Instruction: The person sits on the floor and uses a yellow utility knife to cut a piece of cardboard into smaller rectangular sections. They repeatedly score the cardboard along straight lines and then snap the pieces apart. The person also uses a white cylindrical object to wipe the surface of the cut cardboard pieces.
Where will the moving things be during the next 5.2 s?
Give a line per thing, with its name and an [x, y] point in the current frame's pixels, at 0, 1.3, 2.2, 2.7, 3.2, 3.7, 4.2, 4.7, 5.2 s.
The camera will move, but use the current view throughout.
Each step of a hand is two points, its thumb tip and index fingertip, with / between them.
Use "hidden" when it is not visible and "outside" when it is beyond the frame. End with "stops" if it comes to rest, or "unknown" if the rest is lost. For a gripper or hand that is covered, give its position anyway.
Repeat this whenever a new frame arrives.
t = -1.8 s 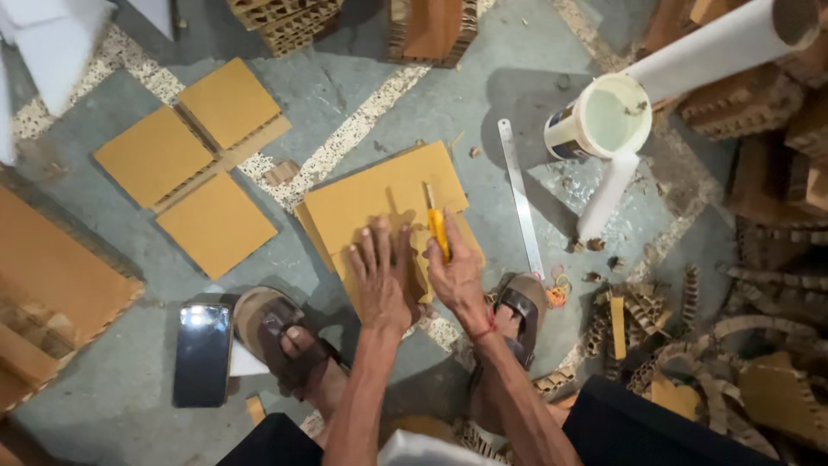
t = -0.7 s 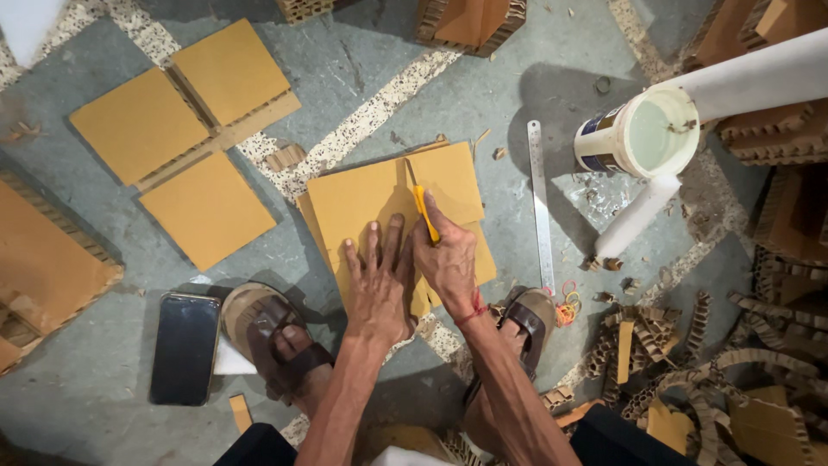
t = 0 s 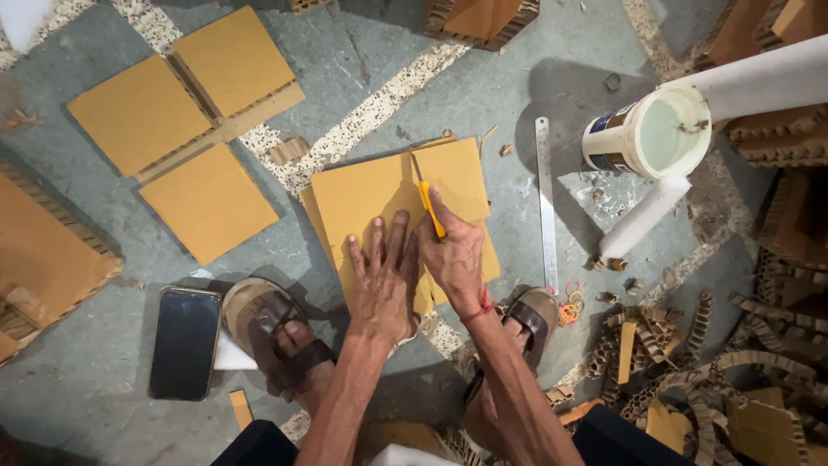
yellow utility knife: [431, 207] [428, 199] [463, 245] [481, 285] [487, 343] [520, 318] [552, 349] stops
scored honeycomb cardboard piece: [401, 217] [402, 217] [404, 212] [407, 208] [398, 212] [399, 186] [418, 209] [412, 226] [488, 288]
left hand: [409, 316]/[412, 230] [412, 316]/[406, 227] [408, 303]/[411, 223] [403, 294]/[412, 225] [405, 304]/[401, 216] [420, 247]/[399, 176] [425, 176]/[398, 125] [439, 198]/[434, 150] [474, 277]/[461, 222]
right hand: [428, 216]/[431, 187] [424, 208]/[423, 178] [438, 249]/[438, 222] [442, 276]/[445, 251] [452, 282]/[454, 262] [474, 249]/[494, 236] [416, 279]/[431, 254] [425, 269]/[422, 250] [586, 256]/[616, 212]

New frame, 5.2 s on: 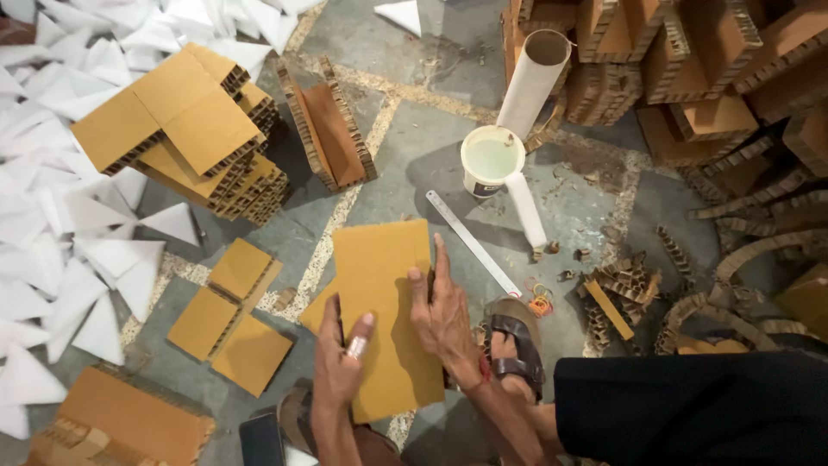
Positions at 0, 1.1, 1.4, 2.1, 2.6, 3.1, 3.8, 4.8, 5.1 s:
scored honeycomb cardboard piece: [386, 317] [366, 418] [328, 411] [313, 409] [301, 414] [391, 415] [382, 399] [342, 401] [347, 403]
narrow cardboard strip: hidden hidden [397, 353] [363, 350] [640, 258] hidden hidden hidden hidden
left hand: [371, 315]/[360, 289] [353, 420]/[322, 392] [297, 426]/[280, 404] [295, 426]/[296, 405] [269, 439]/[277, 417] [377, 414]/[375, 389] [370, 408]/[365, 411] [385, 417]/[374, 402] [381, 427]/[374, 408]
right hand: [413, 265]/[441, 230] [417, 278]/[406, 293] [406, 303]/[400, 309] [345, 357]/[348, 348] [616, 268]/[655, 263] [434, 340]/[423, 285] [395, 340]/[414, 294] [361, 391]/[347, 375] [363, 381]/[357, 373]

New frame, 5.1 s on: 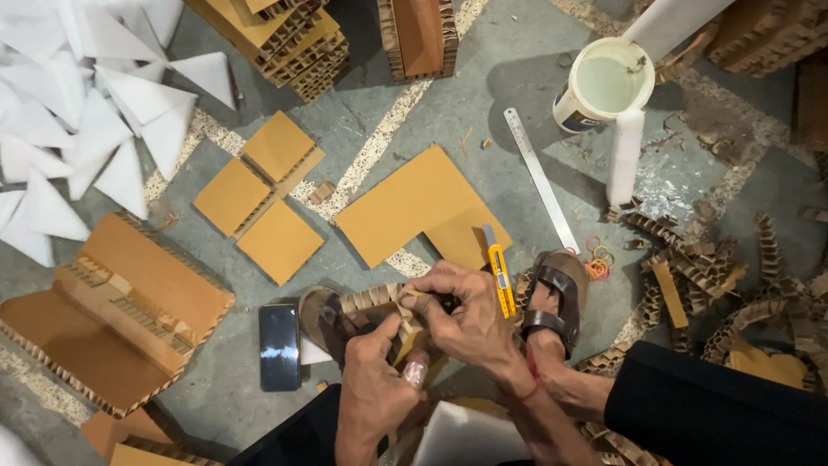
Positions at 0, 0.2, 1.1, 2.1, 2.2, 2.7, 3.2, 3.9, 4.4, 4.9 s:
scored honeycomb cardboard piece: [391, 317] [389, 322] [403, 294] [443, 226] [439, 227] [434, 228] [435, 225] [430, 223] stops
short cardboard scrap: [411, 308] [410, 305] [433, 260] hidden hidden hidden hidden hidden hidden hidden
left hand: [423, 350]/[418, 329] [429, 346]/[418, 330] [430, 338]/[421, 322] [403, 239]/[386, 210] [400, 240]/[380, 216] [429, 255]/[374, 245] [435, 266]/[388, 243] [444, 250]/[411, 199] stops
right hand: [412, 299]/[406, 289] [411, 291]/[406, 282] [445, 290]/[438, 256] [527, 235]/[506, 221] [509, 240]/[526, 218] [567, 287]/[605, 293] [533, 308]/[611, 299] [532, 297]/[569, 270] [441, 203]/[436, 199] [439, 209]/[437, 203]

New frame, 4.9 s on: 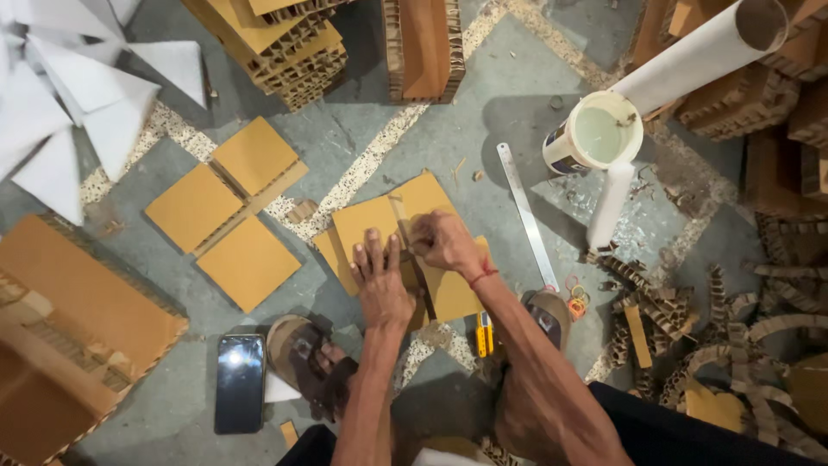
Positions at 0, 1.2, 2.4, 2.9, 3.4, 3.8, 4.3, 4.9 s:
white foam roll: [609, 205] [608, 204] [693, 107] [682, 151] [675, 177] [656, 204] [637, 194] [502, 280]
left hand: [418, 287]/[391, 234] [421, 289]/[394, 234] [422, 290]/[388, 237] [391, 301]/[349, 299] [398, 298]/[364, 302] [391, 286]/[379, 275] [394, 284]/[382, 271] [393, 280]/[385, 268]
right hand: [421, 245]/[419, 238] [623, 225]/[592, 209] [683, 105]/[685, 112] [667, 147]/[664, 155] [667, 173]/[666, 178] [655, 199]/[655, 200] [645, 197]/[629, 189] [485, 295]/[495, 285]

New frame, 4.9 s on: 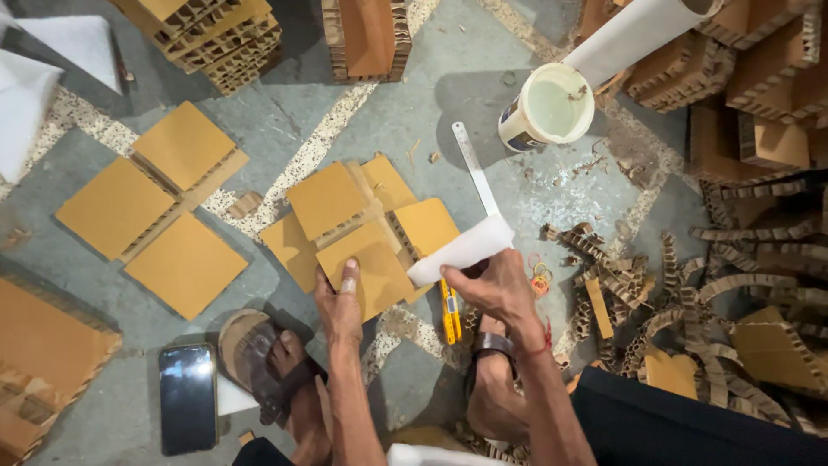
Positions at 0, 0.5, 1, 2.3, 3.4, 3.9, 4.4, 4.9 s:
scored honeycomb cardboard piece: [370, 230] [374, 234] [370, 236] [372, 236] [383, 259] [395, 256] [399, 253] [401, 250]
white foam roll: [461, 251] [438, 236] [439, 242] [425, 195] [433, 227] [635, 98] [662, 50] [611, 91]
left hand: [351, 261]/[342, 250] [354, 268]/[333, 247] [352, 267]/[334, 247] [357, 269]/[334, 250] [344, 260]/[326, 246] [339, 245]/[329, 232] [350, 244]/[334, 228] [357, 242]/[336, 226]
right hand: [445, 268]/[455, 257] [416, 241]/[420, 235] [423, 253]/[425, 239] [408, 205]/[411, 201] [417, 240]/[416, 229] [605, 94]/[623, 88] [630, 66]/[641, 56] [594, 110]/[599, 120]

